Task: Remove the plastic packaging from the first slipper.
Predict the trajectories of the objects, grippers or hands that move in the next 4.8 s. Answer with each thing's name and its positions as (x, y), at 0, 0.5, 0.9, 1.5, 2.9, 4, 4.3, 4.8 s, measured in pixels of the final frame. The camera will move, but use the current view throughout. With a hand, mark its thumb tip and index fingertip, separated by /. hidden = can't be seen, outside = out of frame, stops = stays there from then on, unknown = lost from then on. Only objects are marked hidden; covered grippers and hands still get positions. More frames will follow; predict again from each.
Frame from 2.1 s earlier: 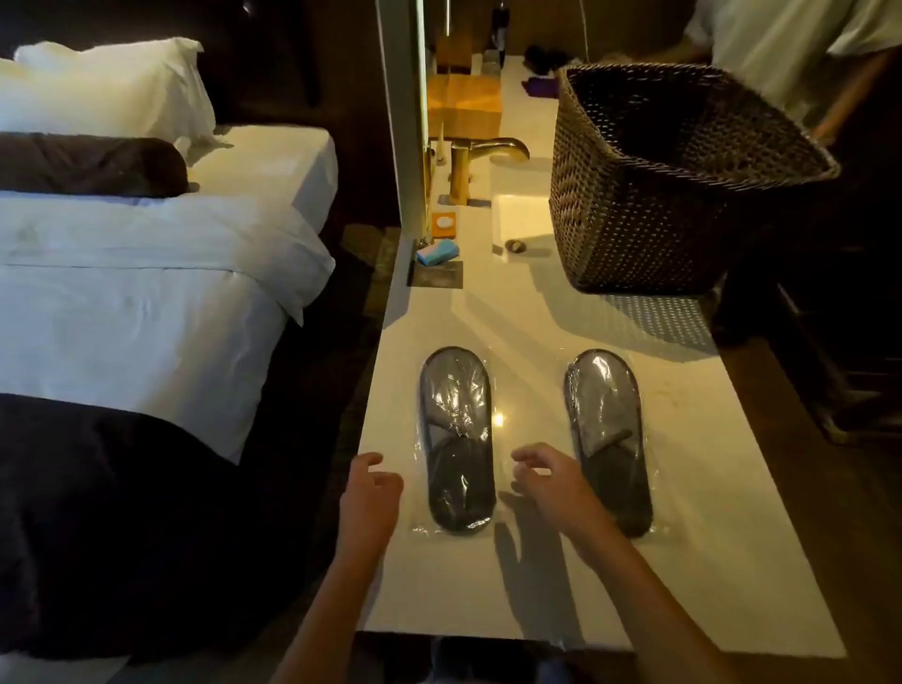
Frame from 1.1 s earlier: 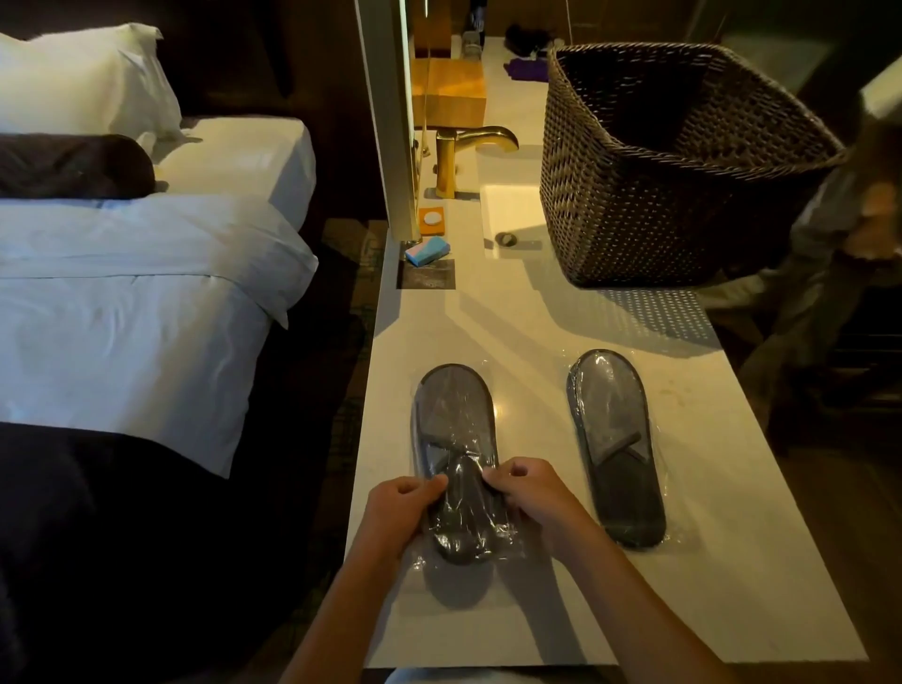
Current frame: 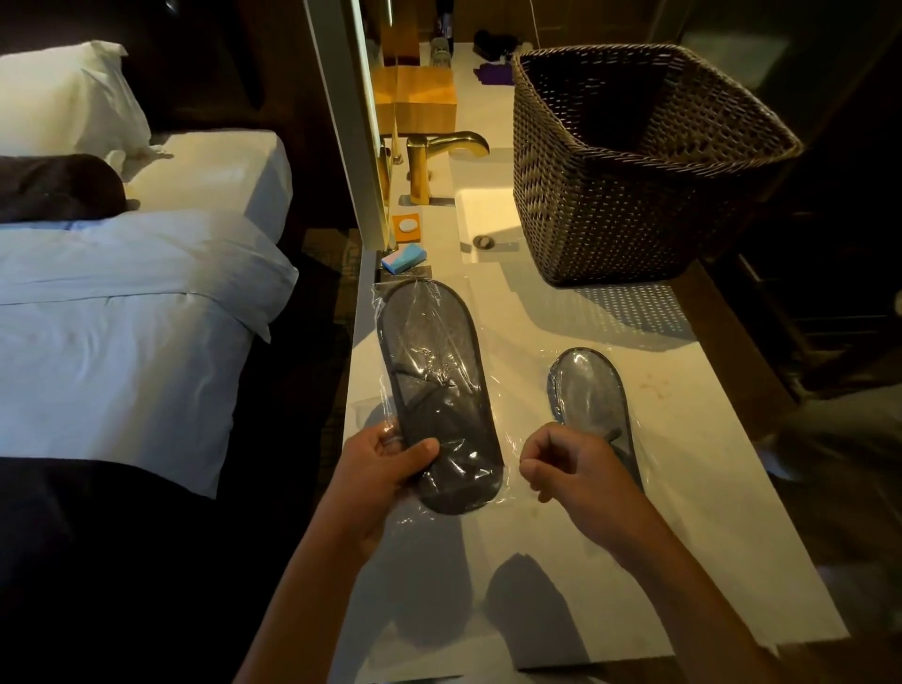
grey hotel slipper pair: (440, 395) (429, 398) (436, 398) (441, 397) (491, 459) (502, 436) (501, 438) (497, 442)
clear plastic slipper wrapper: (441, 401) (429, 402) (434, 403) (437, 406) (465, 372) (466, 317) (464, 307) (462, 311)
left hand: (434, 442)/(433, 430) (430, 435)/(428, 429) (438, 432)/(441, 431) (440, 434)/(438, 424) (448, 358)/(449, 361) (439, 303)/(444, 308) (439, 298)/(439, 303) (434, 404)/(438, 415)
right hand: (518, 463)/(518, 468) (503, 487)/(503, 444) (464, 496)/(451, 478) (485, 487)/(475, 494) (505, 490)/(501, 481) (505, 473)/(504, 460) (505, 479)/(504, 462) (500, 473)/(499, 463)

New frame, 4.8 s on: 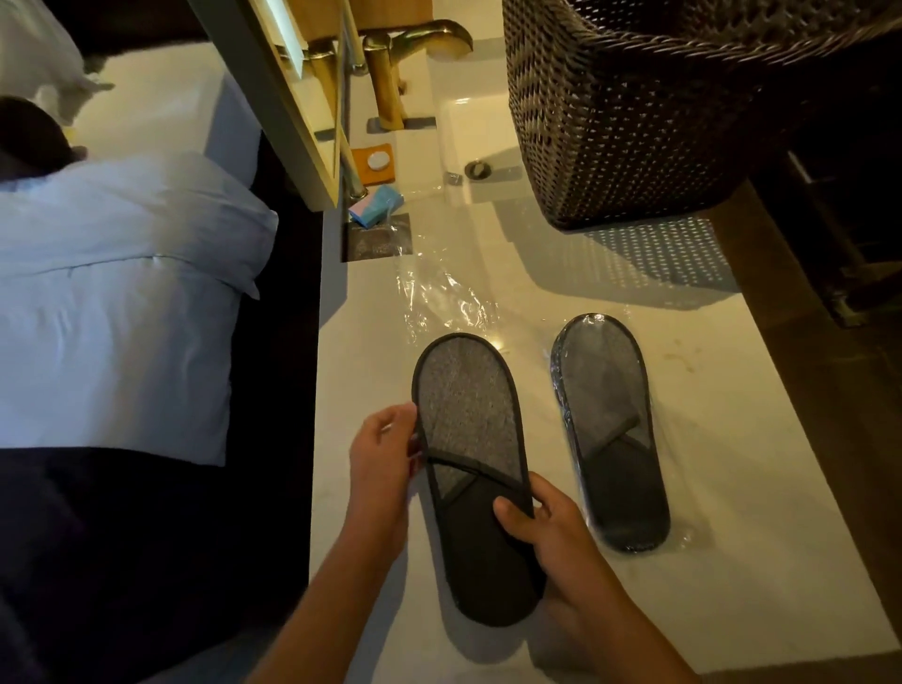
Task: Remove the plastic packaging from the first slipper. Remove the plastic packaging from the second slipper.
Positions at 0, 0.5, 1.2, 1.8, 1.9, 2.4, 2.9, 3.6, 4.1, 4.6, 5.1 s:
grey hotel slipper pair: (478, 477) (400, 613) (369, 603) (408, 650) stops
grey hotel slipper pair: (610, 430) (610, 430) (610, 430) (610, 430) (610, 430) (610, 432) (600, 438) (492, 440) (440, 439) (436, 445) (425, 434)
clear plastic slipper wrapper: (615, 434) (615, 434) (615, 434) (615, 434) (615, 434) (610, 437) (602, 444) (495, 451) (442, 448) (439, 454) (430, 448)
left hand: (408, 408)/(417, 415) (414, 487)/(391, 465) (400, 505)/(374, 486) (430, 448)/(407, 412) (484, 434)/(461, 393) (603, 425)/(565, 390) (590, 440)/(561, 411) (495, 450)/(456, 395) (434, 444)/(407, 408) (433, 447)/(407, 416) (417, 441)/(392, 406)
right hand: (489, 494)/(488, 476) (457, 517)/(458, 509) (445, 499)/(458, 494) (564, 443)/(559, 434) (617, 426)/(613, 409) (635, 434)/(657, 407) (634, 445)/(638, 422) (531, 428)/(536, 412) (524, 506)/(518, 472) (514, 535)/(515, 534) (524, 523)/(525, 535)

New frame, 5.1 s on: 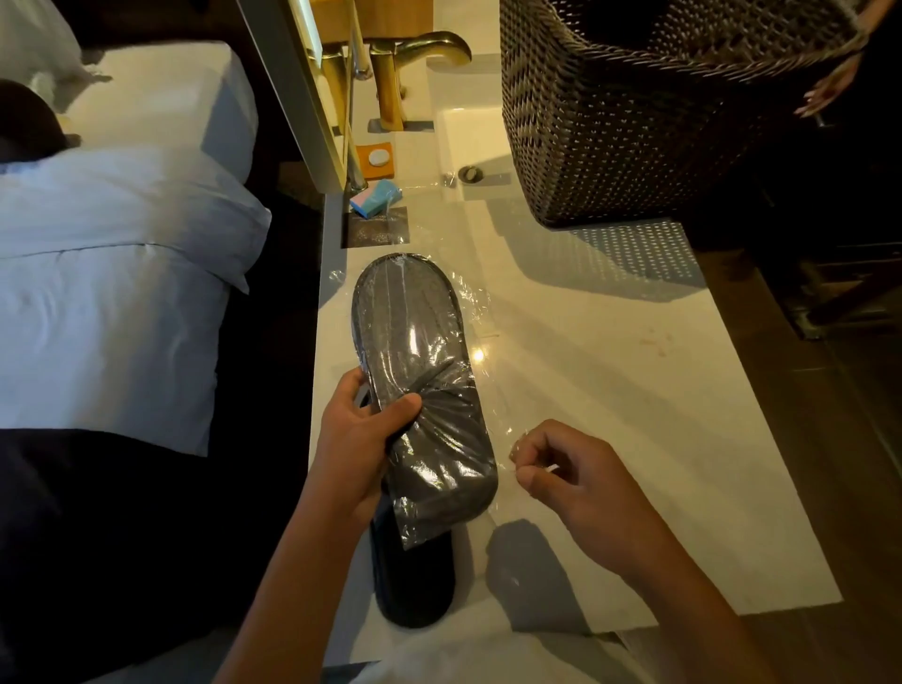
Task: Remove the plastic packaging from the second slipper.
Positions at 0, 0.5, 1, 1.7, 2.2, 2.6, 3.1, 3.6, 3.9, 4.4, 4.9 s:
grey hotel slipper pair: (424, 392) (397, 374) (409, 368) (447, 365) (469, 377) (488, 389) (496, 399) (491, 398) (491, 403) (508, 437) (516, 452)
clear plastic slipper wrapper: (430, 401) (400, 384) (416, 382) (445, 362) (449, 333) (444, 312) (448, 307) (444, 301) (437, 286) (464, 295) (471, 299)
left hand: (417, 397)/(394, 365) (388, 374)/(370, 357) (403, 369)/(376, 354) (438, 369)/(411, 350) (424, 316)/(418, 318) (410, 268)/(416, 278) (405, 256)/(408, 271) (450, 341)/(458, 341) (432, 311)/(440, 323) (460, 327)/(462, 336) (446, 324)/(460, 333)
right hand: (513, 468)/(515, 474) (514, 485)/(514, 487) (504, 469)/(484, 478) (495, 441)/(485, 440) (519, 467)/(510, 471) (546, 486)/(527, 487) (553, 492)/(534, 487) (541, 484)/(528, 481) (543, 500)/(529, 490) (541, 443)/(529, 460) (536, 445)/(527, 452)

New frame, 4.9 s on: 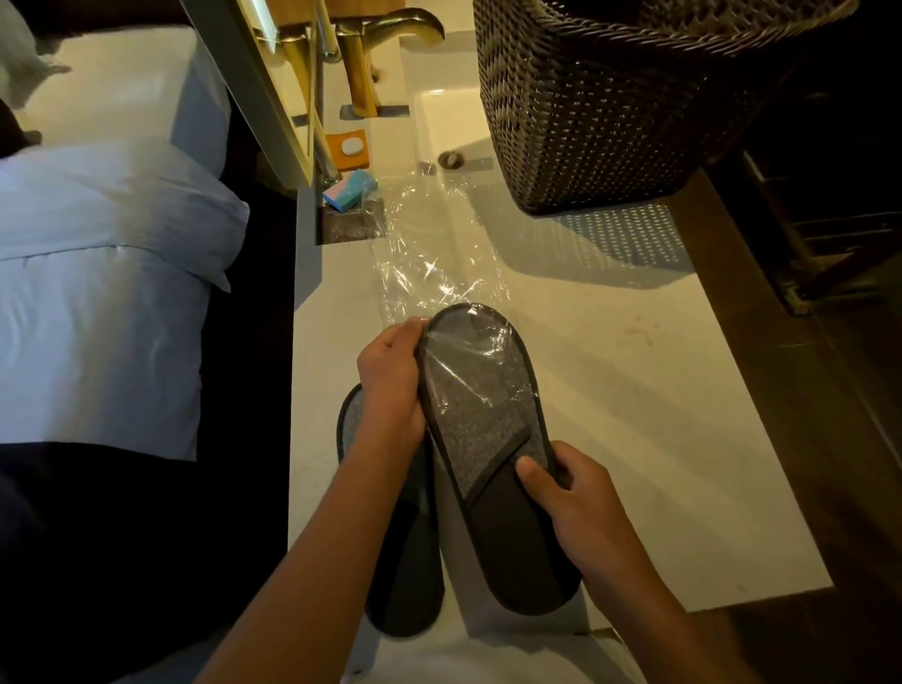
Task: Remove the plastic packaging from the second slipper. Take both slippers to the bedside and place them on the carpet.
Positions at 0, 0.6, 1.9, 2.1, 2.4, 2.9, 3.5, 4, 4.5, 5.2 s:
grey hotel slipper pair: (499, 457) (518, 438) (522, 455) (518, 476) (507, 500) (512, 539) outside outside outside outside
clear plastic slipper wrapper: (451, 296) (480, 263) (498, 263) (498, 263) (498, 263) (498, 263) (498, 263) hidden hidden hidden
left hand: (424, 324)/(439, 333) (450, 254)/(455, 253) (489, 417)/(477, 404) (499, 445)/(483, 426) (488, 470)/(476, 447) (484, 512)/(463, 490) outside outside outside outside
right hand: (519, 449)/(511, 456) (537, 435)/(533, 436) (536, 450)/(535, 446) (530, 470)/(529, 466) (524, 475)/(524, 468) (516, 506)/(519, 481) outside outside outside outside

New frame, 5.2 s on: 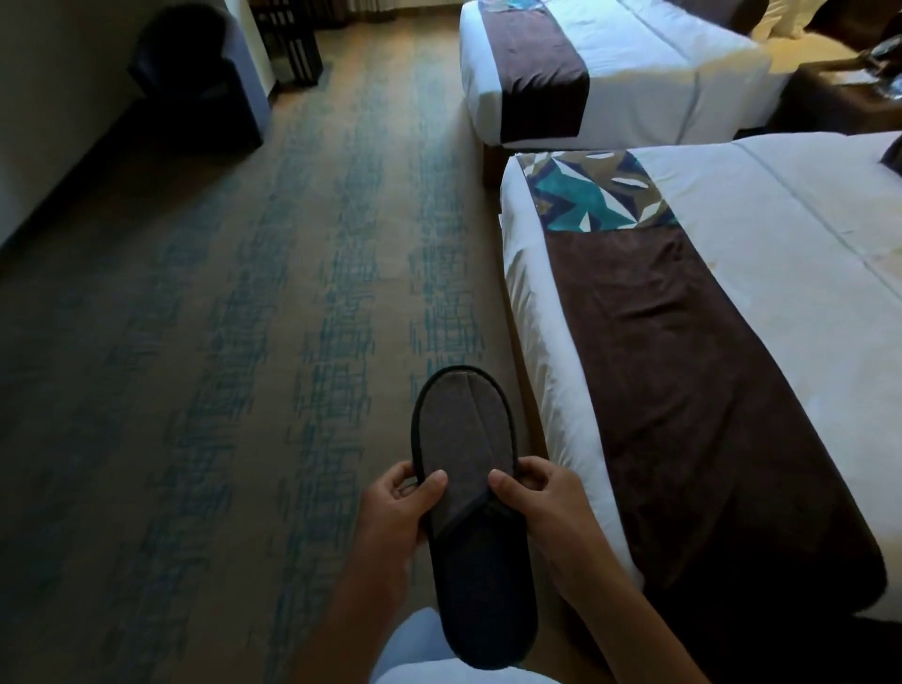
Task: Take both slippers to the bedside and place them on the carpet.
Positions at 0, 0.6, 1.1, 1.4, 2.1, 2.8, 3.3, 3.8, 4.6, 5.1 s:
grey hotel slipper pair: (474, 513) (427, 267) (442, 173) (459, 119) (448, 54) (460, 19) outside outside outside outside
left hand: (443, 475)/(441, 467) (410, 249)/(409, 251) (428, 160)/(427, 161) (446, 110)/(445, 111) (440, 47)/(439, 47) (453, 12)/(453, 11) outside outside outside outside
right hand: (489, 472)/(489, 468) (437, 239)/(438, 241) (449, 152)/(451, 157) (464, 101)/(466, 106) (453, 40)/(456, 46) (466, 10)/(466, 14) outside outside outside outside

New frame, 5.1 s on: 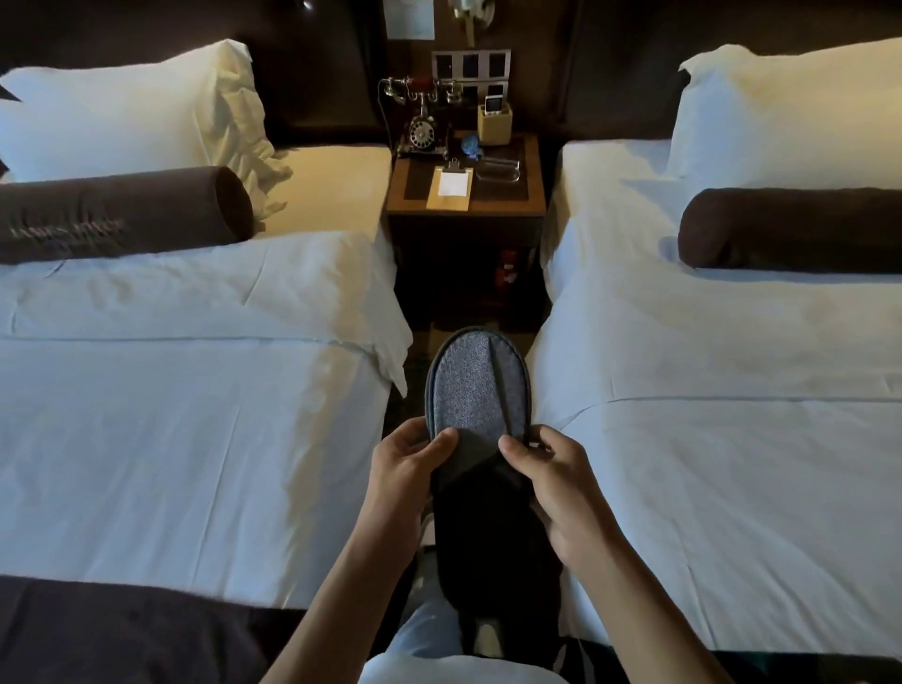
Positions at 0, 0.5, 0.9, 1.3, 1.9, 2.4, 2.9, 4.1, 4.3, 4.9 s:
grey hotel slipper pair: (482, 468) (458, 347) (467, 328) (479, 379) (490, 400) (489, 422) (487, 439) stops
left hand: (454, 433)/(457, 430) (443, 319)/(442, 316) (456, 310)/(450, 304) (470, 367)/(465, 357) (483, 393)/(477, 381) (482, 412)/(475, 401) (483, 431)/(469, 418) (489, 436)/(482, 424) (489, 434)/(480, 422) (474, 431)/(453, 418)
right hand: (497, 442)/(501, 449) (470, 319)/(476, 328) (481, 311)/(482, 318) (488, 366)/(493, 371) (497, 392)/(496, 387) (495, 415)/(495, 415) (493, 431)/(492, 430) (491, 429)/(489, 430) (492, 429)/(490, 425) (499, 431)/(507, 419)

